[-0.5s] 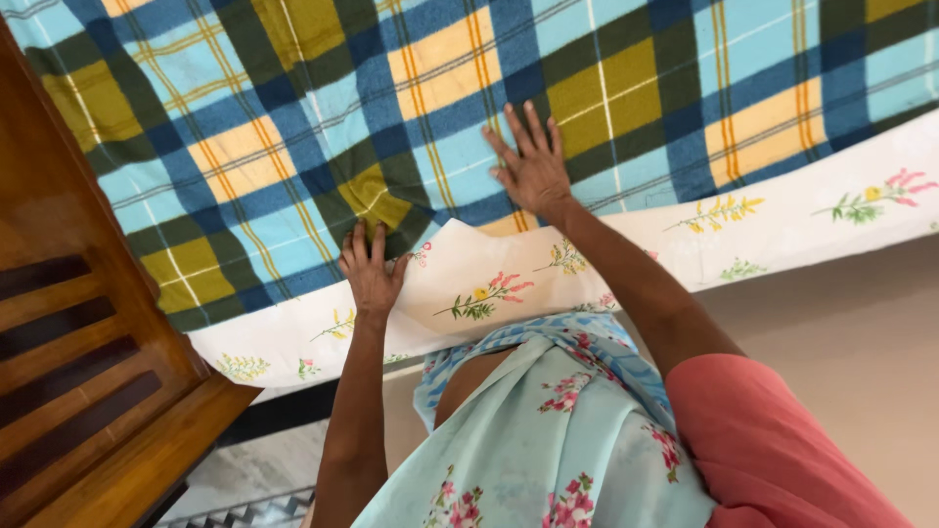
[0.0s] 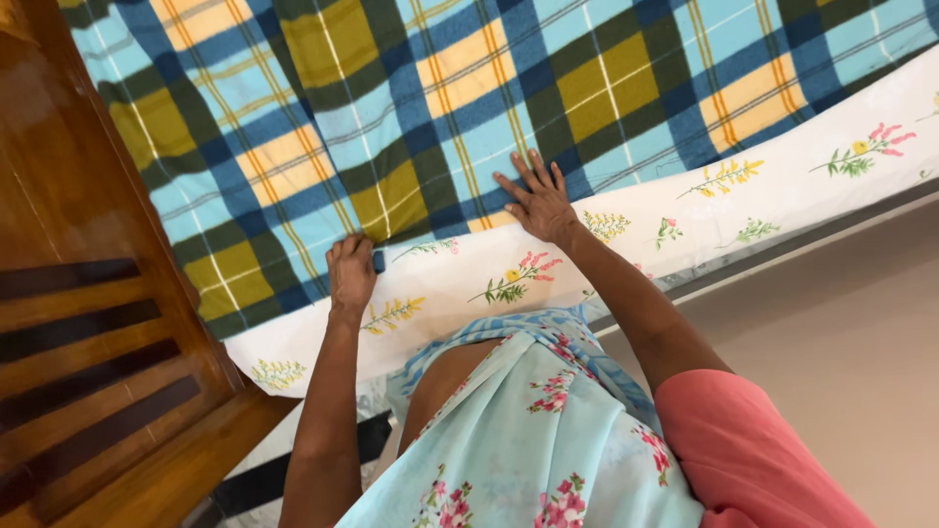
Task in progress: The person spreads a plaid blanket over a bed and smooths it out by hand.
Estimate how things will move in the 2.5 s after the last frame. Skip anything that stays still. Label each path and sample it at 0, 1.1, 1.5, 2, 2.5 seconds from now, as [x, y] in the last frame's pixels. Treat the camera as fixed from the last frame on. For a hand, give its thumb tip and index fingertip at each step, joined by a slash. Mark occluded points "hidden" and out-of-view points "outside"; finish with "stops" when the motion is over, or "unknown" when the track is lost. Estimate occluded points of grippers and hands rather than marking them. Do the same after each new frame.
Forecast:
blue, green and peach plaid blanket: [464, 76] [468, 74] [470, 69] [485, 63] [503, 56]
left hand: [367, 255]/[372, 241] [368, 260]/[372, 237] [513, 197]/[504, 160] [515, 200]/[502, 165] [579, 208]/[568, 163]
right hand: [505, 205]/[494, 173] [512, 174]/[509, 147] [534, 159]/[547, 120] [696, 138]/[739, 116] [729, 94]/[765, 68]

